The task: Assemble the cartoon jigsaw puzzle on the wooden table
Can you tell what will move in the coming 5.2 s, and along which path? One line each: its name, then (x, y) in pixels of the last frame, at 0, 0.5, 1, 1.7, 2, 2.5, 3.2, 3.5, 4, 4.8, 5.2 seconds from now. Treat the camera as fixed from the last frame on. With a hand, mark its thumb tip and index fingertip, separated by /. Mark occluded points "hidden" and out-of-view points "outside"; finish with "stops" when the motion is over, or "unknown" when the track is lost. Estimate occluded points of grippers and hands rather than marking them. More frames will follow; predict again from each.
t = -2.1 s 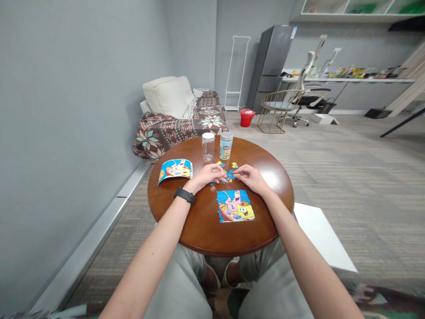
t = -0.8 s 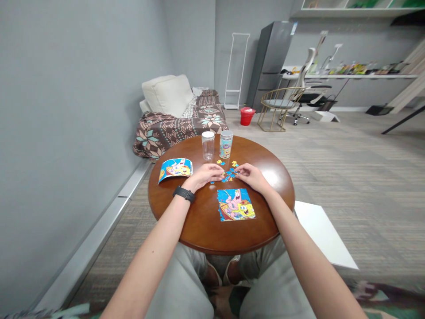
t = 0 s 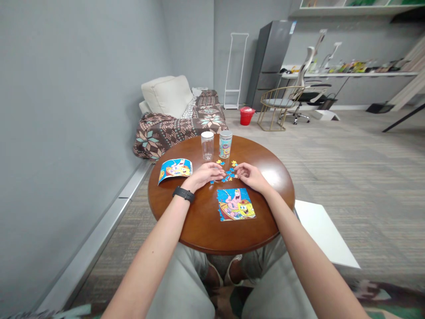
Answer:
right hand: (239, 177)/(235, 172) (235, 174)/(235, 171) (237, 168)/(236, 172) (242, 180)/(238, 179) (240, 176)/(240, 176) (241, 177)/(236, 178) (240, 176)/(237, 174) (241, 175)/(238, 178) (237, 177)/(233, 177) (236, 175)/(239, 177) (237, 175)/(238, 177)

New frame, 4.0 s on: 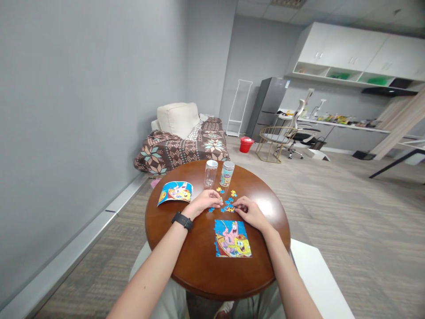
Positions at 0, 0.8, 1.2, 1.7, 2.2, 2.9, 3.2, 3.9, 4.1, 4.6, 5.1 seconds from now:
left hand: (225, 202)/(219, 200) (226, 204)/(221, 201) (226, 206)/(223, 202) (221, 210)/(217, 203) (223, 209)/(220, 203) (224, 203)/(221, 201) stops
right hand: (236, 209)/(232, 207) (236, 206)/(238, 209) (236, 207)/(237, 209) (239, 209)/(240, 210) (236, 207)/(235, 208) (237, 203)/(233, 202) (235, 207)/(236, 207) (238, 207)/(234, 205) (238, 206)/(234, 206) (239, 206)/(235, 206) (239, 204)/(236, 202)

